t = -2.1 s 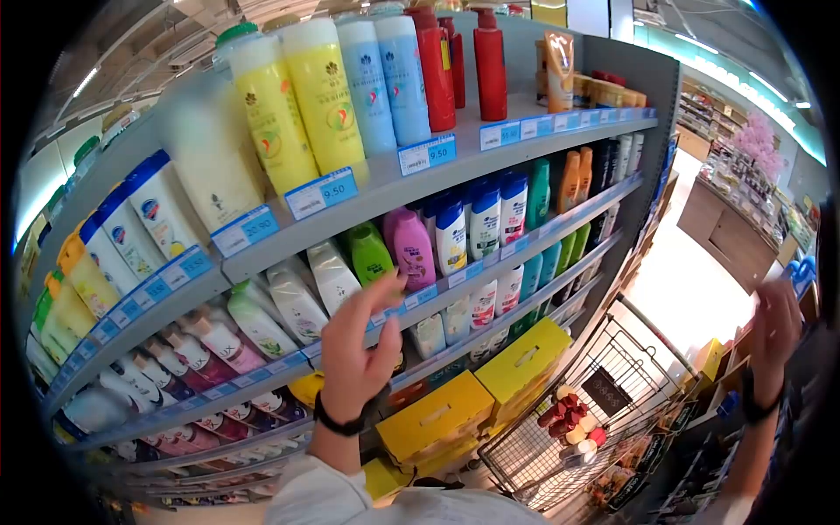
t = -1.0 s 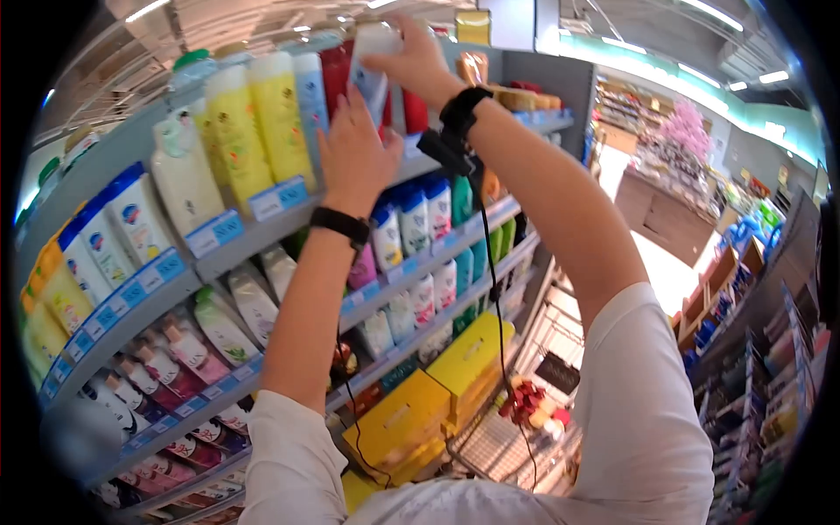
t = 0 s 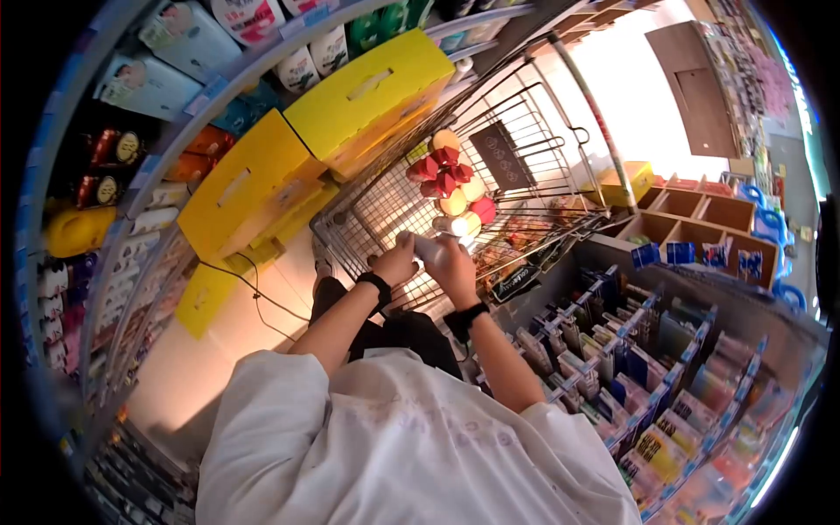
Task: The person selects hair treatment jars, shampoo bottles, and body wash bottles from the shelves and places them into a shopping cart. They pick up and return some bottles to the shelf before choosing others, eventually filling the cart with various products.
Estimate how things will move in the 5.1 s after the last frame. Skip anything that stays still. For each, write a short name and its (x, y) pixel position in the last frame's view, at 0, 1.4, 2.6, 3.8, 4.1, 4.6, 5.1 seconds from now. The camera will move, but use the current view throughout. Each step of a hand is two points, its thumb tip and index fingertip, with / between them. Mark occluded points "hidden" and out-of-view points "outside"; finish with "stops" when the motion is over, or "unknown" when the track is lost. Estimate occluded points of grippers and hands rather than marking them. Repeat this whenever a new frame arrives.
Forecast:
light blue bottle with white cap: (423, 247) (439, 241) stops
yellow bottle with white cap: hidden hidden hidden (414, 226) (413, 205) (424, 196) (427, 210)
left hand: (419, 259)/(418, 230) (227, 227)/(242, 211) unknown
right hand: (427, 258)/(440, 239) (559, 318)/(564, 312) unknown

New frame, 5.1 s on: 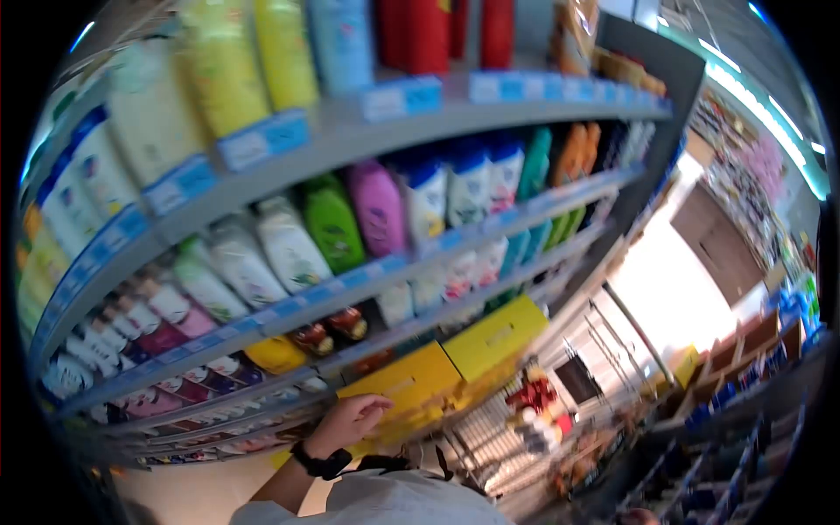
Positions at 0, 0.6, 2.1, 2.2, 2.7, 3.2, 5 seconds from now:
yellow bottle with white cap: (226, 63) (226, 63) (516, 426) (511, 414) (510, 404) hidden hidden
left hand: (381, 408)/(388, 402) (214, 165)/(189, 101) (506, 435)/(507, 418) (508, 427)/(506, 413) (473, 435)/(473, 426) (425, 403)/(429, 396) unknown
right hand: (634, 516)/(637, 509) outside (526, 430)/(529, 413) (520, 417)/(522, 402) (519, 405)/(517, 395) (570, 472)/(575, 471) unknown

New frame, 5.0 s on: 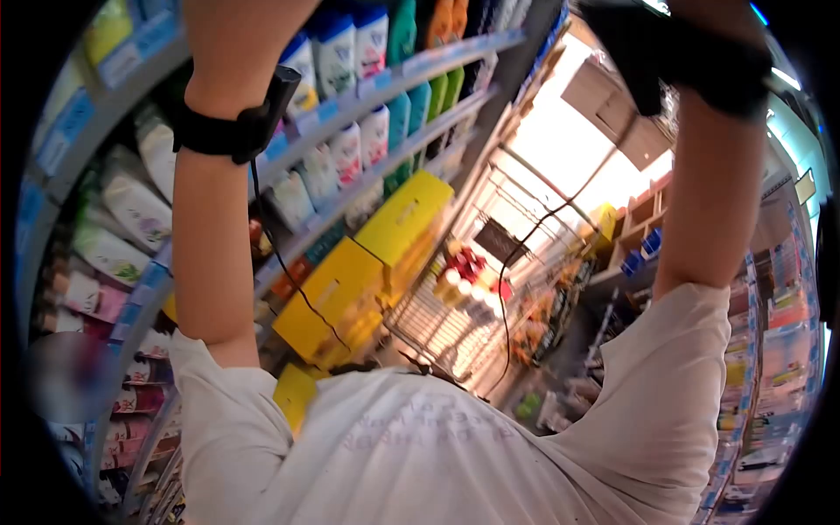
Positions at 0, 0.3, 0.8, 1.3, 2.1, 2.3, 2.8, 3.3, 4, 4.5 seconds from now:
yellow bottle with white cap: hidden (489, 237) (437, 276) (437, 276) (440, 262) (440, 262) (440, 262) (440, 262) (436, 269) (435, 271)
wire shopping cart: (472, 276) (472, 276) (474, 269) (473, 271) (489, 279) (503, 279) (499, 278) (482, 263) (473, 268) (474, 271)

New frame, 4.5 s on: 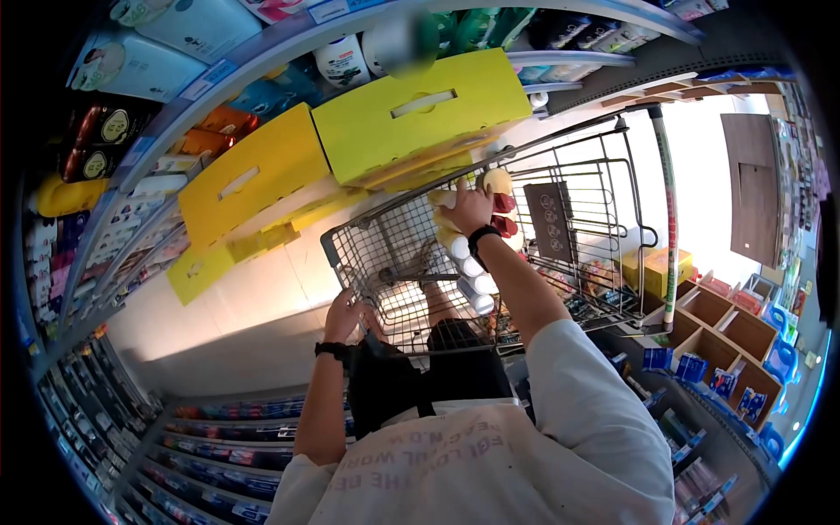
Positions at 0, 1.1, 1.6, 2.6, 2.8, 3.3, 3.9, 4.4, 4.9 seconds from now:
cream body wash bottle: hidden hidden hidden hidden hidden (413, 347) (450, 298) (455, 292) (455, 292)
left hand: (359, 298)/(351, 286) (217, 314)/(220, 302) unknown
right hand: (441, 204)/(460, 184) (544, 426)/(548, 417) unknown

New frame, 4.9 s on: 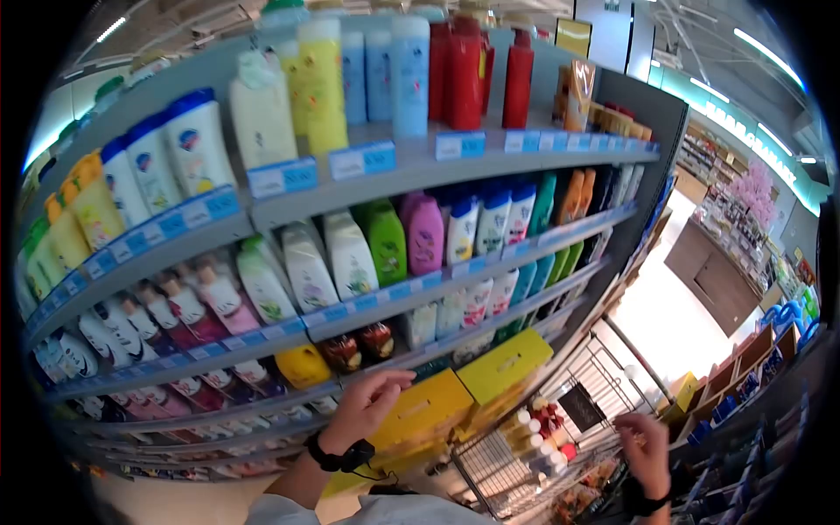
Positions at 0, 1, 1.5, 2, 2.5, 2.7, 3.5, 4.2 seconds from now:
cream body wash bottle: (262, 114) (271, 109) (481, 391) (538, 455) (522, 462) (522, 462) (521, 471) (521, 471)
left hand: (398, 385)/(408, 375) (219, 210)/(225, 161) unknown
right hand: (624, 432)/(620, 426) (270, 93)/(258, 52) unknown

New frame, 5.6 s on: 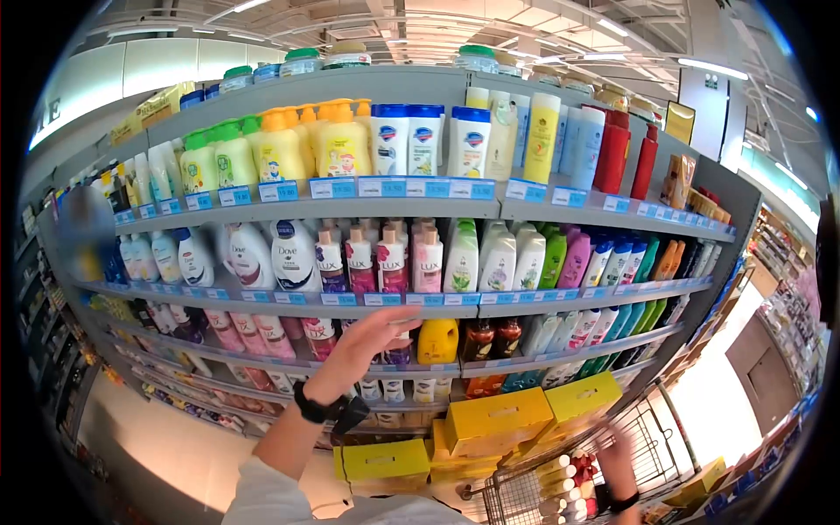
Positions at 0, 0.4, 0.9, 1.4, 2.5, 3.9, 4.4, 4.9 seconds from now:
white Safeguard bottle with blue cap: (469, 143) (469, 143) (469, 140) (471, 141) (548, 517) (543, 502) (543, 502) hidden
left hand: (398, 326)/(411, 303) (465, 173)/(457, 148) (465, 180)/(450, 150) (467, 185)/(455, 153) (527, 520)/(533, 508) (489, 492)/(491, 492) (375, 342)/(387, 336) (388, 193)/(384, 157)
right hand: (593, 442)/(594, 430) (470, 124)/(496, 93) (450, 120)/(459, 103) (454, 116)/(461, 96) (561, 513)/(570, 503) (550, 514)/(556, 507) (633, 337)/(619, 345) (379, 116)/(393, 87)

